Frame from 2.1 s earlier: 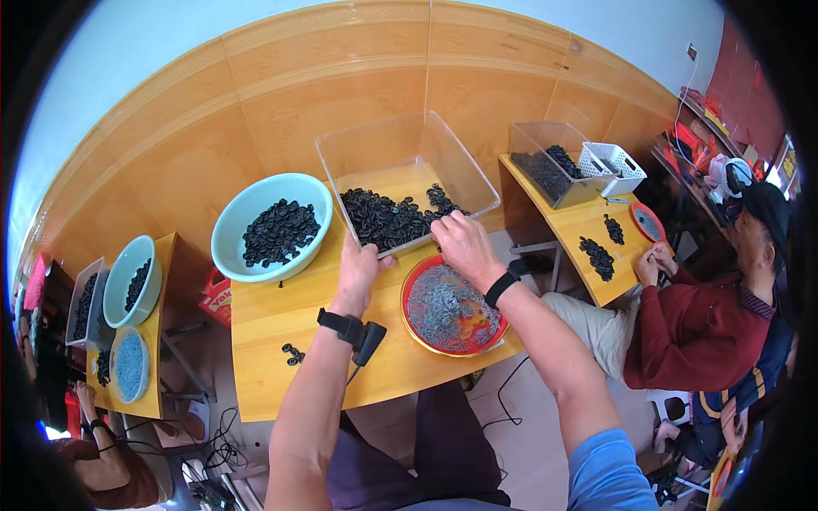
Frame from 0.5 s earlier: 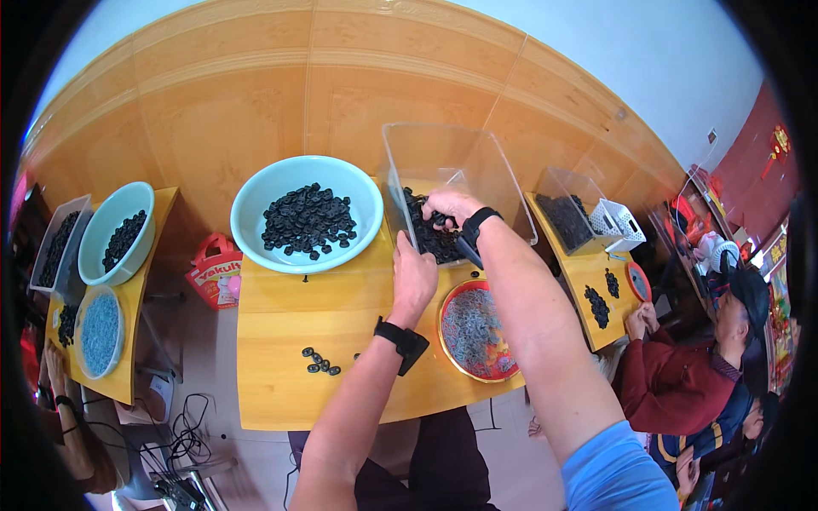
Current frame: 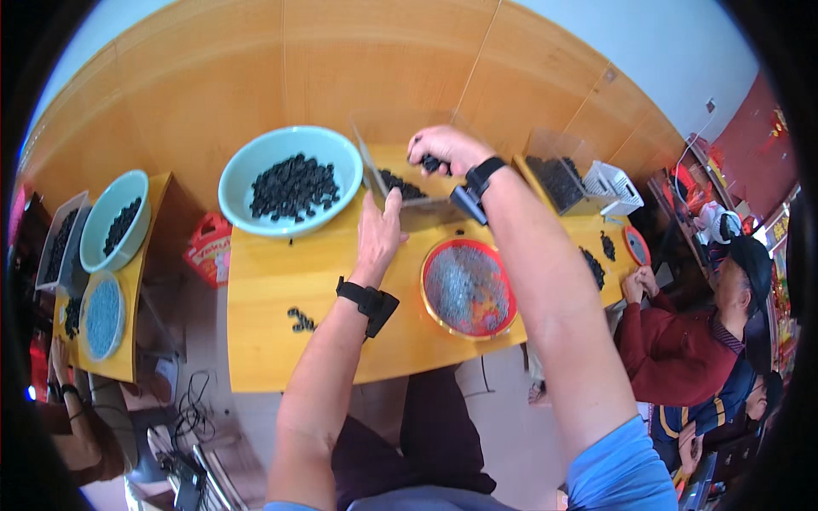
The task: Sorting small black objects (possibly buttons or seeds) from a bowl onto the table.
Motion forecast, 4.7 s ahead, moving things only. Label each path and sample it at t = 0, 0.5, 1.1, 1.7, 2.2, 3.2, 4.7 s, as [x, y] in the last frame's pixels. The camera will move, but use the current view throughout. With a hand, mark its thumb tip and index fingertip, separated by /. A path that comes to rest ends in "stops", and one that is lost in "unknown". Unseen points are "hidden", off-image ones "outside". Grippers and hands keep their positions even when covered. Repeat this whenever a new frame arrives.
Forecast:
handful of black plastic pieces: [433, 164] [357, 264] [347, 282] [360, 303] stops
left hand: [399, 193]/[382, 196] [352, 326]/[315, 288] [341, 307]/[334, 298] [349, 315]/[328, 293] [364, 331]/[336, 292] [311, 326]/[317, 312] [343, 332]/[342, 328]
right hand: [409, 159]/[410, 153] [344, 274]/[340, 264] [347, 287]/[345, 278] [393, 321]/[391, 308] [402, 343]/[400, 323] [360, 346]/[358, 338] [403, 342]/[408, 343]

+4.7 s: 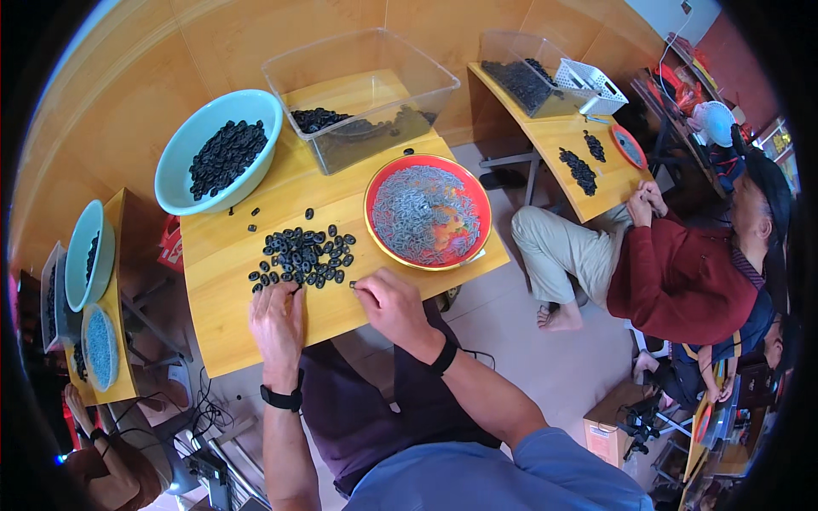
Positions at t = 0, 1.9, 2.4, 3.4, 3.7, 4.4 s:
left hand: [297, 293]/[294, 289] [353, 290]/[349, 281] [331, 282]/[331, 271] stops
right hand: [362, 290]/[366, 290] [373, 282]/[372, 278] [351, 274]/[347, 267] [350, 280]/[347, 276] stops

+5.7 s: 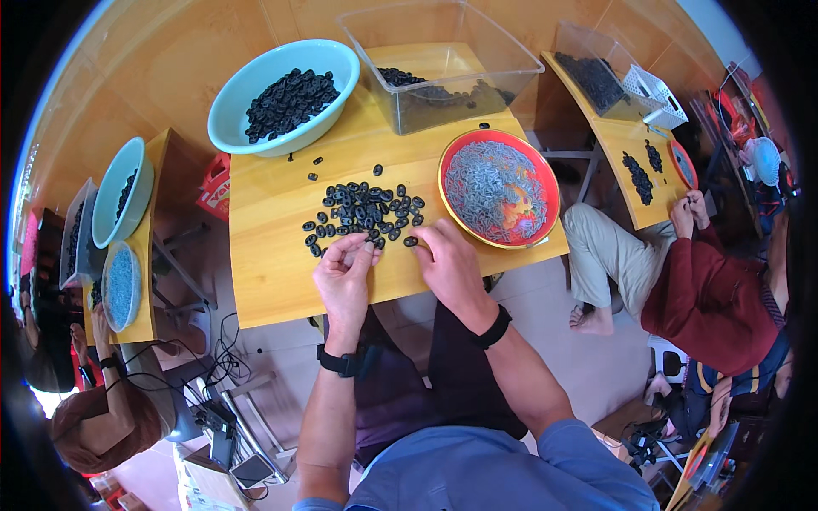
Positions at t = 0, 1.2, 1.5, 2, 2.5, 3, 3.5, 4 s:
small black plastic insert: [369, 240] [379, 244] [384, 246] [386, 245] [388, 245] stops
left hand: [367, 245]/[365, 235] [374, 250]/[373, 240] [379, 250]/[379, 239] [383, 249]/[383, 240] stops
right hand: [419, 246]/[417, 235] [405, 247]/[401, 241] [414, 242]/[408, 232] [410, 244]/[402, 235] [411, 243]/[402, 233] [408, 247]/[399, 237] stops

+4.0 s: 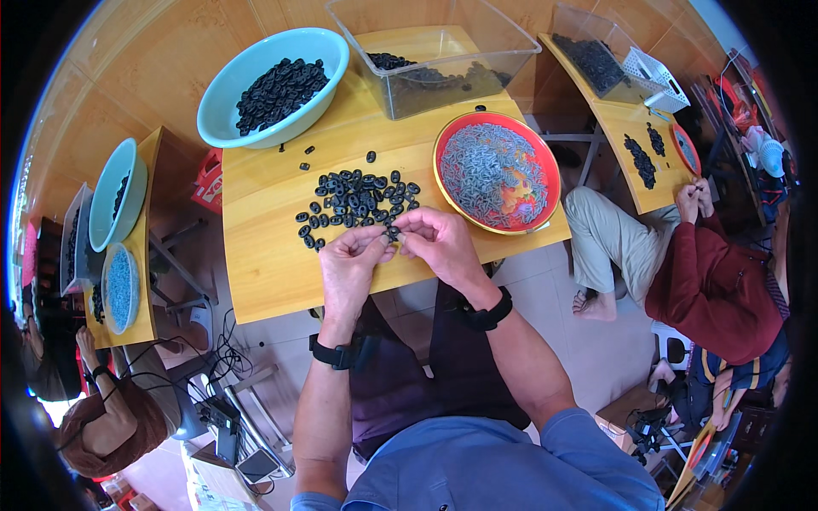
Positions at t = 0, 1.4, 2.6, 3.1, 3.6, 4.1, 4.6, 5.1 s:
small black plastic insert: [390, 234] [392, 250] hidden hidden hidden hidden hidden hidden
black oval plastic shell: [394, 233] [395, 250] hidden hidden hidden hidden hidden hidden
small black plastic insert: hidden hidden hidden hidden [377, 213] [374, 234] stops
left hand: [384, 237]/[383, 229] [401, 257]/[390, 245] [345, 228]/[337, 215] [352, 230]/[345, 222] [365, 231]/[361, 221] [370, 240]/[373, 231] stops
right hand: [404, 236]/[397, 228] [400, 242]/[401, 234] [376, 151]/[371, 139] [401, 207]/[400, 203] [384, 216]/[385, 213] [389, 234]/[389, 230] [517, 197]/[518, 198] [512, 202]/[513, 202]

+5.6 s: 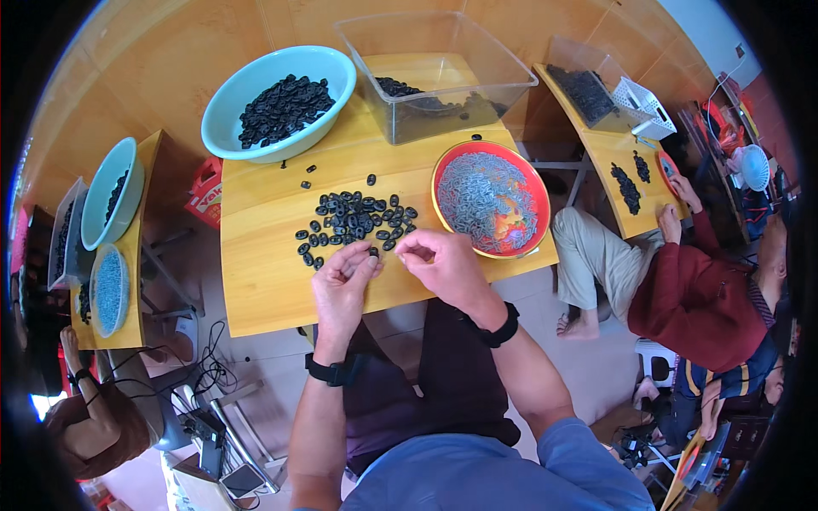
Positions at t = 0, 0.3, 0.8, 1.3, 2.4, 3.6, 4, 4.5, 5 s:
right hand: [405, 256]/[402, 252] [394, 252]/[390, 246] [391, 252]/[391, 246] [394, 251]/[393, 250] [405, 261]/[405, 253] [401, 252]/[392, 241] [399, 256]/[389, 244] stops

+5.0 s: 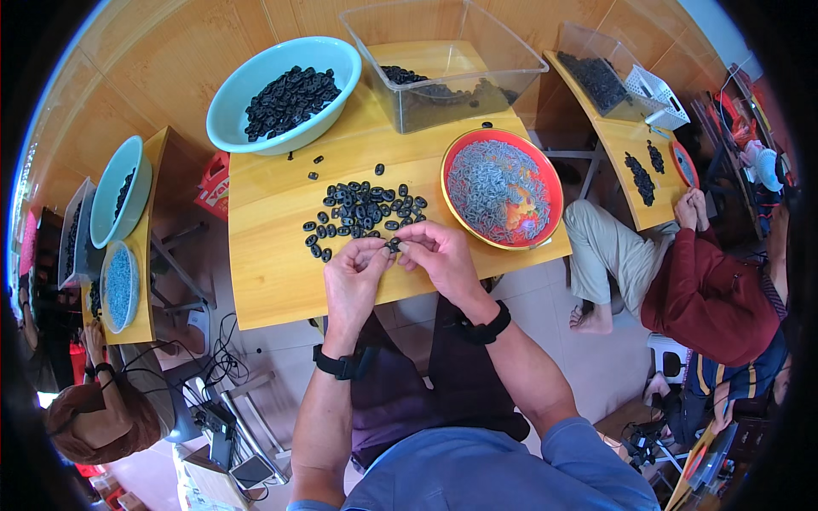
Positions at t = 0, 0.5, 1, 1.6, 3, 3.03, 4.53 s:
small black plastic insert: [390, 245] [391, 246] [393, 250] [396, 264] hidden hidden hidden
black oval plastic shell: [395, 244] [395, 245] [396, 249] [399, 264] hidden hidden hidden
left hand: [385, 249]/[384, 243] [385, 247]/[384, 245] [397, 258]/[392, 245] [404, 271]/[395, 257] [374, 247]/[376, 240] [376, 248]/[378, 241] [400, 266]/[394, 256]
right hand: [403, 245]/[396, 235] [406, 246]/[398, 238] [403, 244]/[397, 235] [400, 258]/[404, 250] [421, 245]/[411, 231] [420, 243]/[410, 228] [425, 250]/[426, 244]

